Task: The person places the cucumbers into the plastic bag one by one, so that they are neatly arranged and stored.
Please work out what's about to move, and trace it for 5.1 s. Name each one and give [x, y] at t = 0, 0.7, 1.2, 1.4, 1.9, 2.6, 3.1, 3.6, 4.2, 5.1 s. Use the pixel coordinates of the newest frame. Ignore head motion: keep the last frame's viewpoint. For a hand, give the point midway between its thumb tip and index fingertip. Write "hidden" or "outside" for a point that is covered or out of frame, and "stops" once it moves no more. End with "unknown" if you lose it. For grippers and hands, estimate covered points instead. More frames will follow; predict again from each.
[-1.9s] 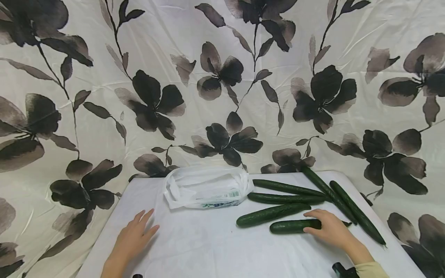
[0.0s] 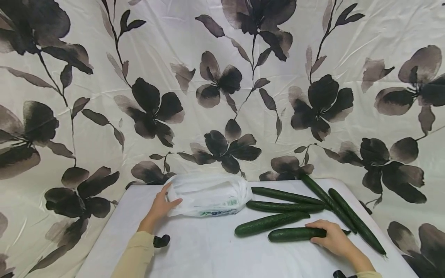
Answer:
green cucumber: [305, 234] [304, 233] [304, 232] [304, 231] [298, 232] [284, 220] [268, 214] [253, 203] [237, 191] [213, 182]
right hand: [299, 230] [300, 229] [300, 229] [300, 228] [295, 229] [282, 218] [268, 211] [252, 202] [235, 191] [212, 181]

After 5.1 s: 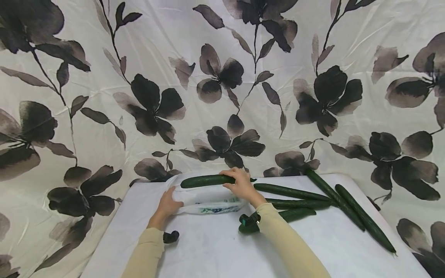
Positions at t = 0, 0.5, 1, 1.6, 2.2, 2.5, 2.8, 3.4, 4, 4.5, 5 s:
green cucumber: [216, 180] [203, 181] [196, 180] [204, 181] [206, 184] [206, 186] [206, 186] [206, 186] [208, 184] stops
right hand: [215, 179] [202, 179] [195, 179] [202, 180] [204, 183] [204, 185] [204, 185] [205, 185] [216, 181] [218, 179] [222, 174]

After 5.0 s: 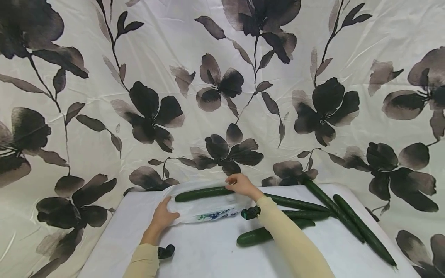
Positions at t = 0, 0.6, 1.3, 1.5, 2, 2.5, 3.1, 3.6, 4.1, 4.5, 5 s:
thick green cucumber: [270, 232] [270, 232] [270, 232] [270, 232] [270, 232] [273, 233] [273, 235] [272, 237] [258, 240] [238, 233] [220, 231]
right hand: [220, 183] [240, 191] [269, 208] [273, 211] [277, 218] [277, 223] [273, 229] [267, 231] [255, 236] [237, 230] [222, 227]

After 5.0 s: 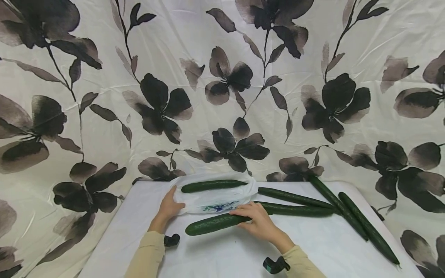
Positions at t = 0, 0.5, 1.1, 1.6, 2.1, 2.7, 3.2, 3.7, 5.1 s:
thick green cucumber: [227, 220] [222, 217] [215, 205] [212, 197] [208, 190] [210, 183] [212, 185] [213, 186] [213, 189]
right hand: [227, 218] [223, 215] [216, 202] [212, 195] [207, 188] [208, 180] [209, 182] [210, 184] [209, 188]

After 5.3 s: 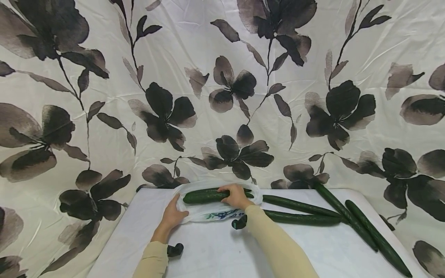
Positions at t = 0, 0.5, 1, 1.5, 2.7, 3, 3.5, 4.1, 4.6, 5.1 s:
right hand: [213, 195] [213, 196] [214, 197] [214, 197] [224, 189] [234, 191] [252, 197] [279, 206] [296, 212] [300, 220]

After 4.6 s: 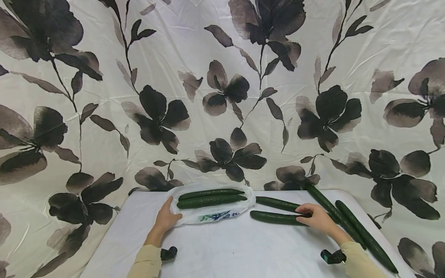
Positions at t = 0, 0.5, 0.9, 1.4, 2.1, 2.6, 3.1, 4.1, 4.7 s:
green cucumber: [290, 220] [290, 222] [291, 228] [283, 230] [275, 227] [257, 218] [237, 215] [208, 201] [205, 200]
right hand: [288, 213] [292, 221] [285, 226] [275, 229] [263, 223] [246, 218] [227, 215] [201, 201] [196, 199]

